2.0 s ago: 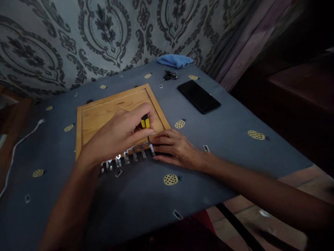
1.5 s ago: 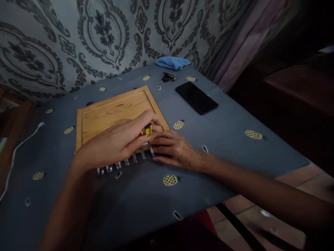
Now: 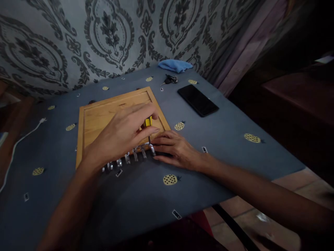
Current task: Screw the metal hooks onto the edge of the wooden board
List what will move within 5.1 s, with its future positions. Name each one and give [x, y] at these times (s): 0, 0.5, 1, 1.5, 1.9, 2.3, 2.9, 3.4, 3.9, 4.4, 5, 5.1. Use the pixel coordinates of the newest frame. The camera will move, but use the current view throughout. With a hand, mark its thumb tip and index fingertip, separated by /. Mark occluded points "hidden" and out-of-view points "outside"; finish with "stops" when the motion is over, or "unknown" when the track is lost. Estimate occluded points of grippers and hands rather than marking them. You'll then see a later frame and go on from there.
yellow and black screwdriver: [148, 125] [156, 121] [143, 126] [145, 134] [145, 134] [146, 134] [152, 127] [146, 126] [148, 130] [153, 129] [150, 127] [150, 127]
left hand: [155, 126]/[155, 123] [161, 121]/[170, 120] [163, 110]/[158, 115] [161, 118]/[162, 110] [155, 98]/[158, 114] [162, 101]/[157, 111] [166, 124]/[171, 121] [155, 130]/[153, 126] [152, 134]/[159, 130] [152, 134]/[161, 127] [156, 134]/[158, 126] [157, 134]/[157, 127]

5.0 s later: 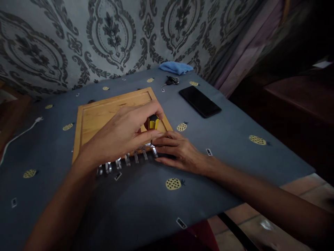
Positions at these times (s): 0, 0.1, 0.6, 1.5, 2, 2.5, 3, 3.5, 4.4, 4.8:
yellow and black screwdriver: [153, 125] [154, 125] [154, 125] [153, 122] [153, 122] [152, 123] [154, 122] [158, 120] [153, 121] [152, 117]
left hand: [159, 132]/[162, 124] [161, 132]/[160, 125] [160, 128]/[166, 124] [158, 125]/[165, 117] [157, 125]/[164, 117] [156, 124]/[164, 118] [155, 124]/[163, 119] [179, 110]/[175, 116] [174, 109]/[175, 113] [175, 100]/[173, 113]

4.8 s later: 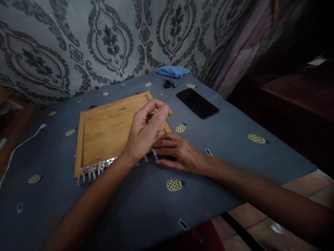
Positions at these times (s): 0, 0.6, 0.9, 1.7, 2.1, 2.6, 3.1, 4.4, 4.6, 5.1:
yellow and black screwdriver: [150, 121] [150, 126] [149, 124] [147, 123] [148, 124] [148, 132] [144, 121] [154, 123] stops
left hand: [170, 105]/[169, 116] [170, 105]/[168, 118] [170, 107]/[170, 121] [168, 110]/[169, 120] [167, 110]/[169, 119] [164, 102]/[164, 117] [166, 101]/[166, 119] [173, 117]/[173, 125] [172, 114]/[167, 124] [168, 112]/[165, 122]

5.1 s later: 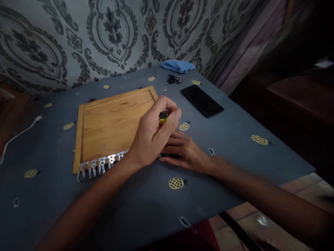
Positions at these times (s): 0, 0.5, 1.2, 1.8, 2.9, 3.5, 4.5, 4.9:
yellow and black screwdriver: [163, 121] [153, 114] [155, 117] [153, 120] [109, 158] [131, 160] [153, 132] [147, 119]
left hand: [179, 108]/[175, 120] [173, 99]/[167, 111] [176, 102]/[168, 117] [174, 102]/[170, 116] unknown

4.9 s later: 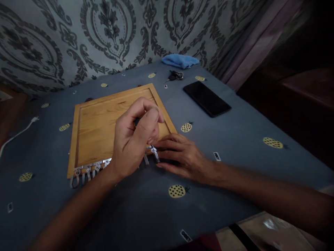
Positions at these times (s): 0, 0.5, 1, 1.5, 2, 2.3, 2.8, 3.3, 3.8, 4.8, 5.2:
yellow and black screwdriver: [139, 124] [147, 122] [153, 126] [154, 126] [151, 126] [151, 127] [156, 129] [157, 131] [155, 131] [149, 124] [146, 124]
left hand: [162, 105]/[160, 124] [167, 111]/[169, 120] [163, 139]/[160, 130] [164, 135]/[161, 132] [159, 132]/[156, 132] [159, 132]/[153, 132] [161, 135]/[157, 135] [157, 136]/[160, 136] [152, 135]/[163, 133] [148, 129]/[159, 121] [147, 127]/[155, 118]

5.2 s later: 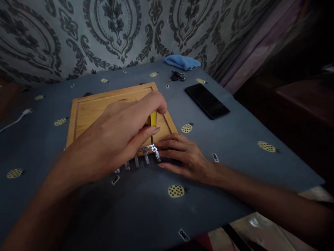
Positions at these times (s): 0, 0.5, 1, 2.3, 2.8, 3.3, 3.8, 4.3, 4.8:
yellow and black screwdriver: [153, 121] [156, 124] [160, 127] [156, 127] [158, 129] [161, 132] stops
left hand: [154, 124]/[163, 116] [154, 128]/[167, 121] [162, 131]/[167, 125] [158, 131]/[166, 122] [155, 134]/[169, 129] [159, 136]/[166, 134] [161, 137]/[164, 137] [167, 141]/[165, 139] [167, 140]/[163, 139]

